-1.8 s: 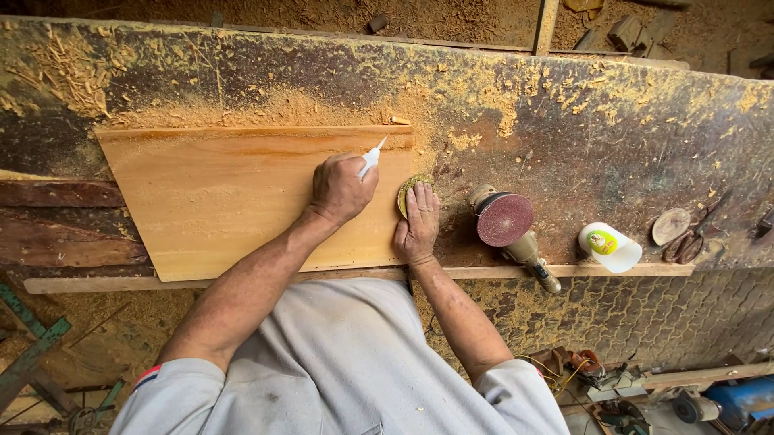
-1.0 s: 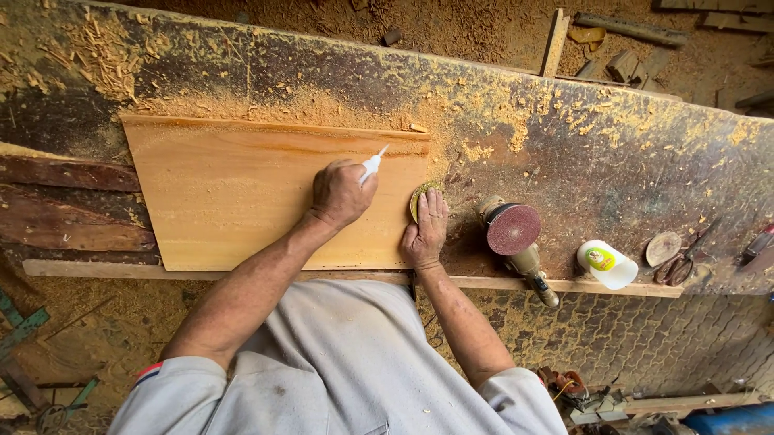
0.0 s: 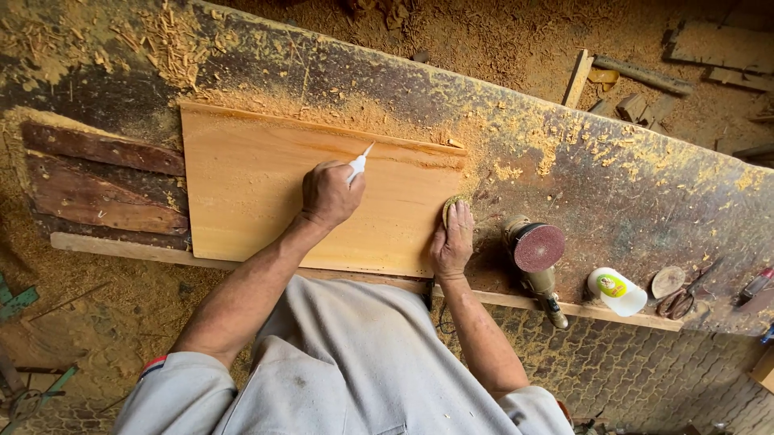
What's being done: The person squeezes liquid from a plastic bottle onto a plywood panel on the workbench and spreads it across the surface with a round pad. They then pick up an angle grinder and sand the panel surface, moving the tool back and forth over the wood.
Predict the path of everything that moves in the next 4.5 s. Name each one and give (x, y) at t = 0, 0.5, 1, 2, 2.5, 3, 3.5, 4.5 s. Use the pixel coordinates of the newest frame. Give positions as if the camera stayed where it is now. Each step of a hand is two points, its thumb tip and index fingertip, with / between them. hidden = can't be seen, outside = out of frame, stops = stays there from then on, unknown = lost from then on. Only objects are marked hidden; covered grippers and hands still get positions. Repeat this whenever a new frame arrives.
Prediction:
small white squeeze bottle: (357, 166) (324, 160) (280, 157) (175, 168) (232, 180) (313, 210) (331, 220) (326, 232)
round yellow-green pad: (456, 214) (372, 163) (362, 173) (237, 118) (362, 171) (388, 244) stops
left hand: (360, 174)/(350, 185) (331, 167)/(324, 170) (285, 163)/(280, 168) (180, 175)/(182, 199) (235, 189)/(237, 187) (316, 221)/(310, 217) (339, 228)/(329, 221) (336, 240)/(329, 230)
right hand: (446, 226)/(454, 204) (374, 189)/(362, 161) (356, 198)/(345, 173) (248, 163)/(222, 136) (361, 209)/(342, 177) (491, 285)/(509, 270) (604, 294)/(606, 291) (453, 217)/(453, 205)

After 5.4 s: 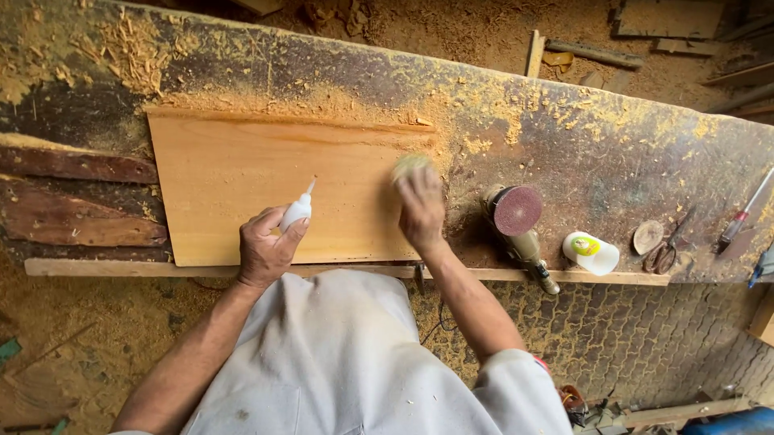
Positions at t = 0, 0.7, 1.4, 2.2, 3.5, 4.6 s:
small white squeeze bottle: (298, 211) (291, 162) (268, 185) (258, 191) (258, 193) (250, 195)
round yellow-green pad: (412, 173) (422, 128) (334, 157) (429, 160) (422, 144) (338, 142)
left hand: (307, 220)/(302, 212) (298, 165)/(285, 155) (278, 189)/(269, 180) (265, 195)/(258, 202) (264, 196)/(258, 196) (254, 199)/(251, 185)
right hand: (411, 185)/(400, 170) (406, 142)/(417, 116) (345, 181)/(318, 161) (416, 169)/(425, 147) (398, 169)/(388, 151) (335, 174)/(319, 142)

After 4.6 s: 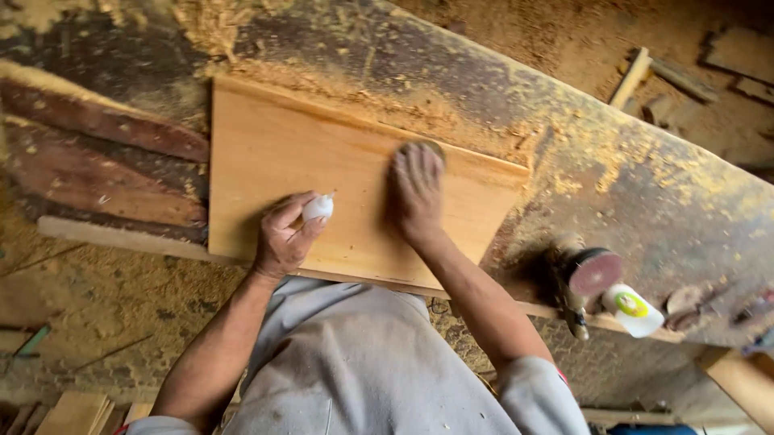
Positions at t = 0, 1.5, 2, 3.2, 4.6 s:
small white squeeze bottle: (318, 209) (202, 182) (222, 139) (314, 155) (424, 177)
round yellow-green pad: (422, 158) (232, 97) (464, 175) (503, 219) (542, 230)
left hand: (324, 216)/(320, 196) (210, 192)/(205, 184) (231, 147)/(225, 148) (319, 168)/(305, 185) (424, 184)/(416, 203)
right hand: (407, 190)/(401, 155) (251, 141)/(210, 102) (445, 187)/(453, 164) (479, 225)/(491, 205) (520, 238)/(540, 219)

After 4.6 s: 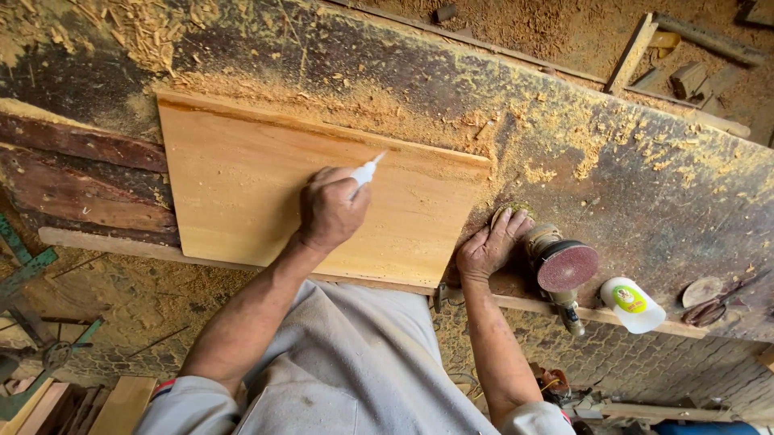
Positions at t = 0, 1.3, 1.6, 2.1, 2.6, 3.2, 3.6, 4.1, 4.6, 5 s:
small white squeeze bottle: (363, 174) (448, 196) (409, 194) (365, 191) (319, 188) (333, 179) (391, 181) (447, 183) (220, 280) (266, 340)
round yellow-green pad: (513, 221) (511, 222) (511, 221) (512, 222) (512, 220) (511, 222) (511, 221) (513, 218) (490, 233) (334, 272)
left hand: (363, 181)/(356, 200) (446, 209)/(434, 218) (411, 206)/(402, 217) (367, 201)/(355, 216) (321, 198)/(310, 211) (334, 187)/(327, 198) (391, 194)/(384, 202) (443, 195)/(437, 200) (222, 284)/(225, 280) (268, 345)/(269, 329)
right hand: (490, 230)/(510, 209) (489, 230)/(509, 208) (489, 230)/(510, 209) (489, 231)/(509, 209) (487, 229)/(509, 208) (487, 229)/(509, 210) (487, 230)/(508, 210) (487, 231)/(507, 207) (479, 252)/(494, 232) (345, 302)/(321, 282)

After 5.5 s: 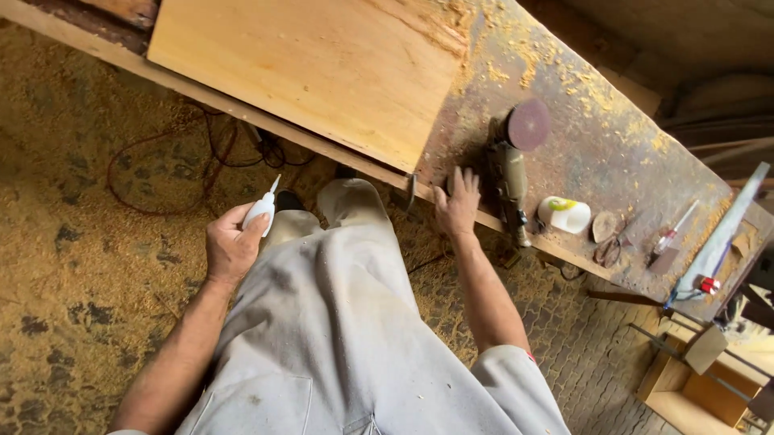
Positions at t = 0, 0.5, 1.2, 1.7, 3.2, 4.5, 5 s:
small white squeeze bottle: (260, 213) (355, 204) (400, 185) (396, 185) (325, 156) (351, 182) (335, 116)
round yellow-green pad: (457, 185) (470, 182) (470, 182) (470, 182) (470, 182) (457, 207) (326, 162)
left hand: (264, 214)/(264, 208) (358, 211)/(350, 200) (402, 189)/(396, 201) (399, 188)/(392, 202) (328, 162)/(324, 178) (356, 184)/(352, 175) (331, 120)/(337, 114)
right hand: (436, 188)/(459, 166) (587, 231)/(584, 221) (569, 227)/(572, 228) (579, 222)/(580, 218) (474, 207)/(475, 202) (462, 201)/(465, 190) (293, 179)/(324, 140)

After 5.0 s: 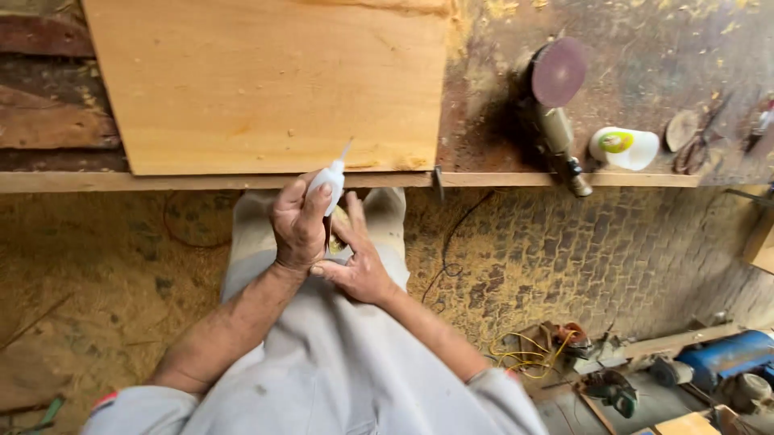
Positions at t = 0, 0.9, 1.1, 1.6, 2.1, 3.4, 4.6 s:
small white squeeze bottle: (327, 185) (340, 67) (340, 75) (335, 75) (339, 74) (333, 70) (346, 71)
round yellow-green pad: (337, 232) (395, 165) (404, 157) (388, 158) (371, 159) (393, 160) (339, 169)
left hand: (325, 192)/(328, 179) (343, 72)/(339, 57) (350, 85)/(336, 76) (343, 84)/(333, 70) (347, 80)/(341, 61) (339, 75)/(338, 59) (340, 80)/(341, 62)
right hand: (313, 271)/(326, 208) (395, 172)/(411, 157) (396, 163)/(416, 153) (388, 164)/(385, 157) (364, 169)/(383, 153) (386, 155)/(401, 149) (330, 172)/(341, 158)

